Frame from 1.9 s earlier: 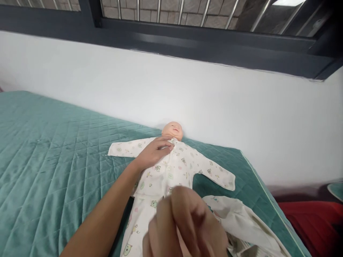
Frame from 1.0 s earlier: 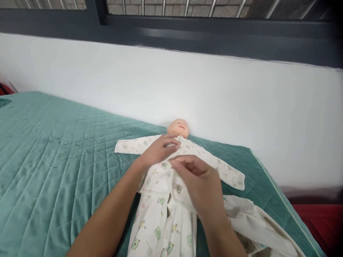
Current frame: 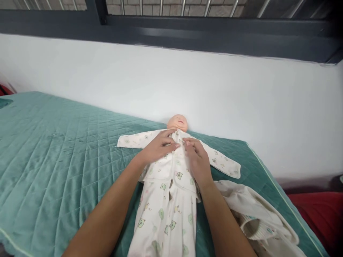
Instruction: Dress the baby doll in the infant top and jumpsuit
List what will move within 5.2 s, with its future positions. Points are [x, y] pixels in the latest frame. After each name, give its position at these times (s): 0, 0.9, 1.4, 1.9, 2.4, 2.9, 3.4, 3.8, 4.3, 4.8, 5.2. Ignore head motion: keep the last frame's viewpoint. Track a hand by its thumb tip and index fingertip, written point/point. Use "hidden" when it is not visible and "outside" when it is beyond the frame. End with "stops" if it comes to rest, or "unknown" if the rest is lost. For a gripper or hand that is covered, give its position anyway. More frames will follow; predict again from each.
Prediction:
white printed infant top: [173, 164] [172, 163] [175, 164] [160, 156] [147, 151] [186, 167] [208, 169] [206, 181] [206, 171] [207, 172] [146, 157]
left hand: [180, 145]/[174, 153] [175, 156]/[173, 156] [138, 132]/[138, 137] unknown
right hand: [187, 143]/[185, 149] [177, 156]/[181, 152] [183, 153]/[183, 154] unknown

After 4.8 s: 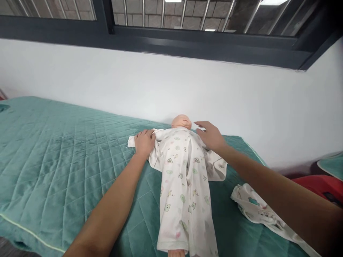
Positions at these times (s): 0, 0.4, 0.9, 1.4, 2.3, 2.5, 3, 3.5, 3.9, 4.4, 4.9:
baby doll: [182, 151] [180, 152] [183, 152] [189, 152] [186, 153] [186, 153] [186, 153] [186, 153] [179, 149] [173, 145] [174, 144]
white printed infant top: [214, 164] [154, 154] [155, 155] [159, 156] [159, 155] [160, 156] [226, 158] [232, 161] [237, 164] [235, 161] [235, 162]
left hand: [153, 133]/[154, 131] [153, 132]/[154, 131] [150, 133]/[154, 129] [145, 140]/[151, 134] [153, 141]/[154, 134] [152, 141]/[154, 135] [149, 140]/[151, 134] [202, 140]/[201, 137] [209, 151]/[208, 145] [202, 146]/[203, 143] [207, 148]/[207, 142]
right hand: [198, 130]/[193, 124] [160, 138]/[159, 136] [158, 137]/[158, 133] [168, 133]/[167, 130] [190, 127]/[185, 127] [204, 139]/[201, 134] [217, 145]/[211, 135] [215, 144]/[212, 143] [217, 144]/[211, 145] [221, 146]/[216, 147] [221, 146]/[215, 148]

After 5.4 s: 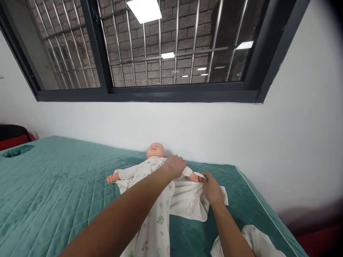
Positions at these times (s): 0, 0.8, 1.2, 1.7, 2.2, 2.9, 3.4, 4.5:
baby doll: [149, 173] [152, 177] [160, 179] stops
white printed infant pants: [154, 225] [154, 225] [154, 225] [154, 203] [154, 203] [153, 212] [152, 226] [148, 253]
left hand: [181, 171]/[183, 166] [184, 180]/[185, 173] [139, 174]/[140, 169] [145, 167]/[147, 165] [149, 175]/[150, 167] [143, 180]/[149, 181] [138, 190]/[136, 196] [143, 198]/[144, 193]
right hand: [204, 178]/[199, 175] [205, 173]/[205, 170] [184, 171]/[184, 174] [170, 173]/[171, 176] [167, 175]/[170, 173] [159, 187]/[162, 182] [163, 190]/[165, 193] [159, 220]/[166, 214]

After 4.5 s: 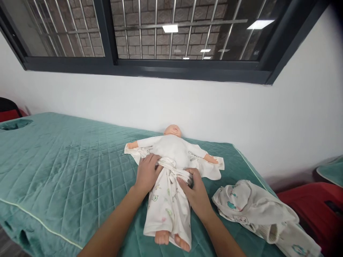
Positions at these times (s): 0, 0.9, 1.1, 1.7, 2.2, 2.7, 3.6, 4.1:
white printed infant pants: [169, 200] [169, 206] [167, 204] [170, 205] [170, 202] [168, 231] [164, 252] [179, 191]
left hand: [161, 163]/[161, 160] [163, 191]/[160, 179] [161, 187]/[162, 180] [167, 249]/[156, 200] [166, 244]/[165, 203] outside/[164, 221] unknown
right hand: [180, 177]/[184, 174] [184, 194]/[184, 194] [182, 209]/[185, 212] [180, 194]/[182, 195] outside/[182, 229] outside unknown

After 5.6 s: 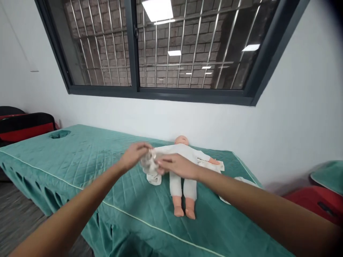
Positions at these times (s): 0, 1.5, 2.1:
baby doll: [182, 154] [138, 142] [131, 143]
white printed infant pants: [152, 166] [158, 190] [158, 190]
left hand: [149, 148]/[153, 148] [131, 141]/[133, 148] [114, 147]/[113, 148]
right hand: [159, 159]/[157, 164] [144, 132]/[149, 132] [165, 143]/[168, 148]

